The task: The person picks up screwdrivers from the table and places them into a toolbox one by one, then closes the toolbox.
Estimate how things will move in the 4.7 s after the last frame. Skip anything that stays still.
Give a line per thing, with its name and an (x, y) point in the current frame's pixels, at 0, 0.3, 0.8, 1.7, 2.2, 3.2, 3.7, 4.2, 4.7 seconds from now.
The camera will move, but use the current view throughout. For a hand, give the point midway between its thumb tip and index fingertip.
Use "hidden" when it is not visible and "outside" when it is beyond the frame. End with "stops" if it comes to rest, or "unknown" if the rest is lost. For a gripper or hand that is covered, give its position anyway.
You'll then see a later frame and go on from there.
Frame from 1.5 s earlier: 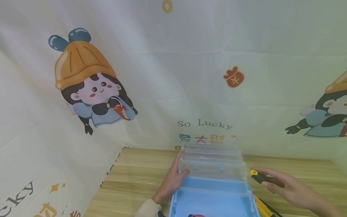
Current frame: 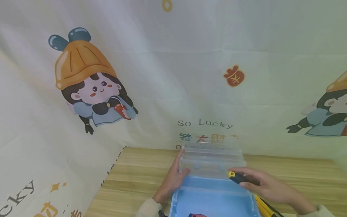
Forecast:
dark blue screwdriver with yellow cap: (244, 180) (239, 181) (232, 186) (214, 193) (209, 197) (204, 206) (204, 208) stops
right hand: (226, 171) (222, 173) (214, 178) (199, 185) (194, 190) (189, 199) (189, 201) stops

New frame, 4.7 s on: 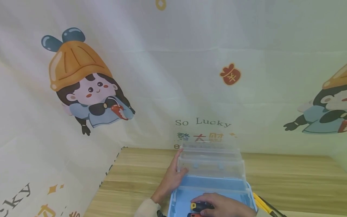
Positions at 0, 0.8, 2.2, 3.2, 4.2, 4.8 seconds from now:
right hand: (190, 201) (191, 201) (191, 203) (193, 203) (198, 204) (204, 203)

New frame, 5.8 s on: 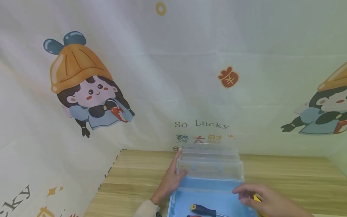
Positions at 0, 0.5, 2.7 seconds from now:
right hand: (230, 191) (244, 185) unknown

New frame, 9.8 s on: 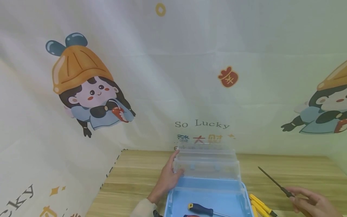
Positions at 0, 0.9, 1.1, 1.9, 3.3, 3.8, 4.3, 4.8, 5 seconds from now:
thin black screwdriver-like tool: (282, 189) (275, 184) (272, 183) (259, 182) (244, 182) (238, 186) (234, 187) (230, 188) (229, 188)
right hand: (276, 187) (266, 184) (265, 182) (253, 180) (238, 181) (233, 183) (229, 184) (226, 184) (225, 184)

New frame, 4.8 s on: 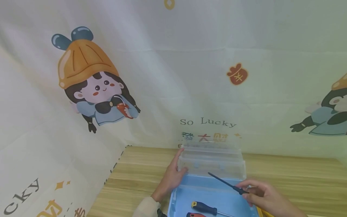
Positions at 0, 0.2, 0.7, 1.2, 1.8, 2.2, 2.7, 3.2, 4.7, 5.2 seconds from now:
thin black screwdriver-like tool: (235, 188) (235, 188) (234, 190) (227, 197) (221, 202) (217, 208) (215, 210) (212, 212) stops
right hand: (231, 184) (230, 184) (230, 186) (225, 192) (219, 197) (215, 200) (213, 201) (209, 203) stops

